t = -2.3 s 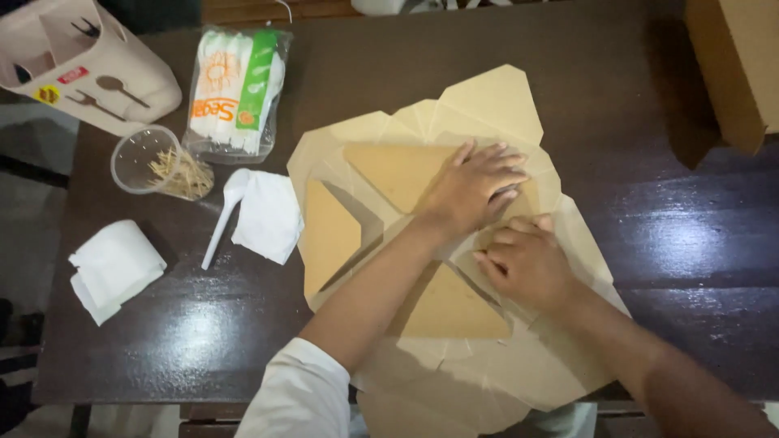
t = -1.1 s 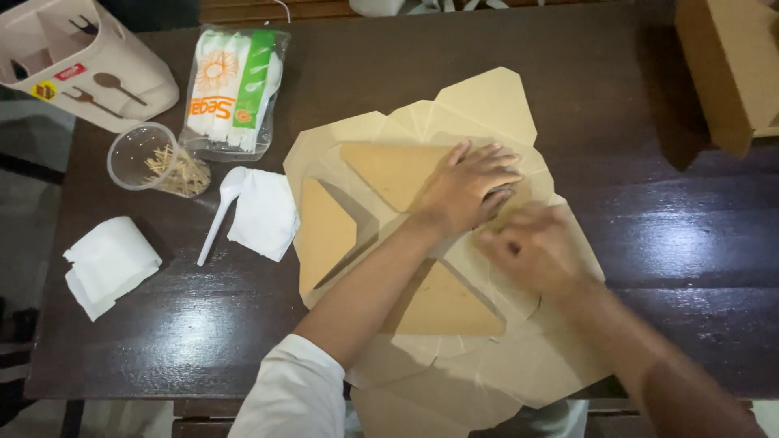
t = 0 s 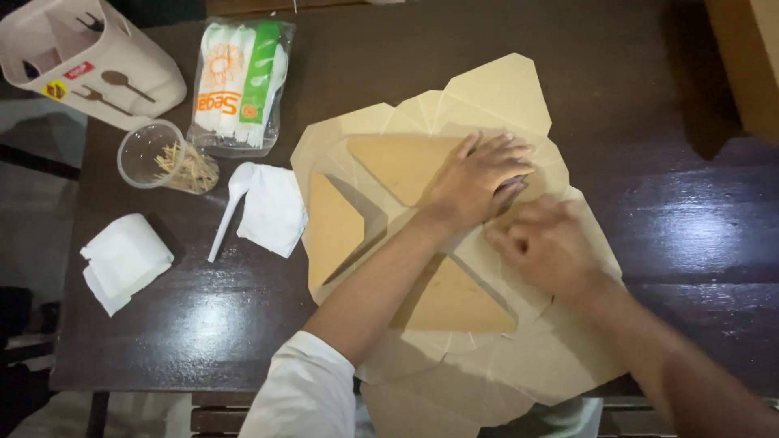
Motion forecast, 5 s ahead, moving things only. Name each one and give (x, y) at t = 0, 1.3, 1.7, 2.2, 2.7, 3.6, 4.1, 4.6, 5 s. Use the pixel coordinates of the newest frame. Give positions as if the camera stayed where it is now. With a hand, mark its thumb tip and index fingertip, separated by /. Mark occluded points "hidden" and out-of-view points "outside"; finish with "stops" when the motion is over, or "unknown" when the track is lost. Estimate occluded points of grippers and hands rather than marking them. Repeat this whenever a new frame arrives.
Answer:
right hand: (493, 232)/(521, 244) (497, 226)/(524, 241) (496, 227)/(523, 241) (499, 233)/(515, 241) (511, 225)/(522, 232) (519, 211)/(540, 224) (510, 217)/(526, 230) (515, 218)/(518, 229) (508, 226)/(529, 233)

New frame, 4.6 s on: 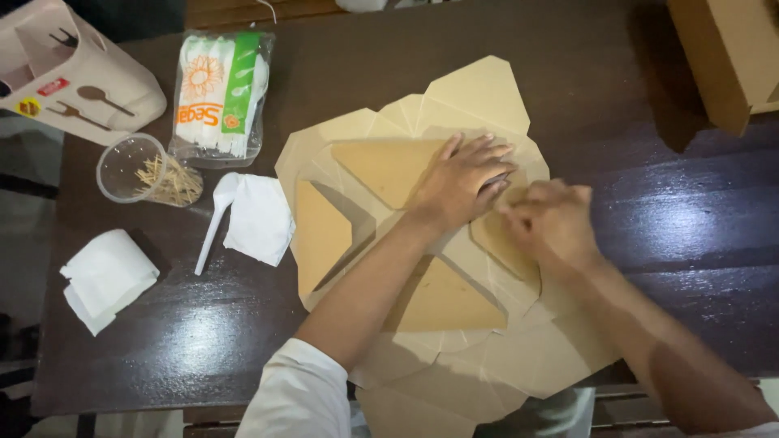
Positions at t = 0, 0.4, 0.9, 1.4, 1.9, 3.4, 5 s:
right hand: (501, 219)/(505, 229) (495, 226)/(515, 233) (491, 219)/(512, 226) (484, 236)/(502, 238) (505, 207)/(522, 215) (489, 218)/(512, 238) (466, 246)/(491, 250)

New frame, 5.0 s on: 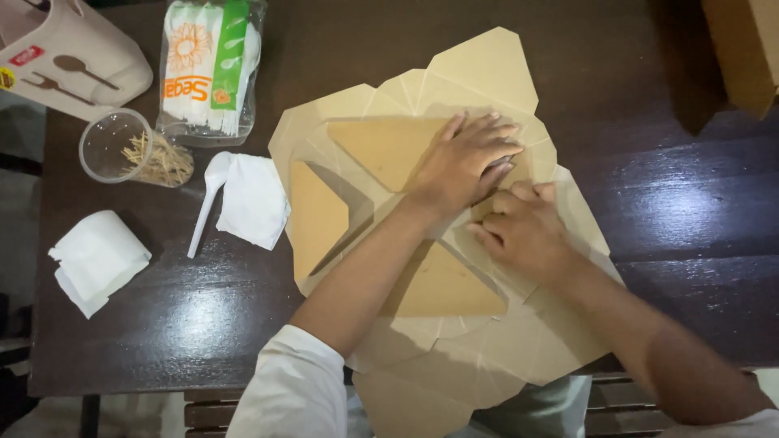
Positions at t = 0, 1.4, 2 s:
right hand: (468, 229)/(492, 233) (546, 187)/(554, 197) (478, 214)/(501, 227)

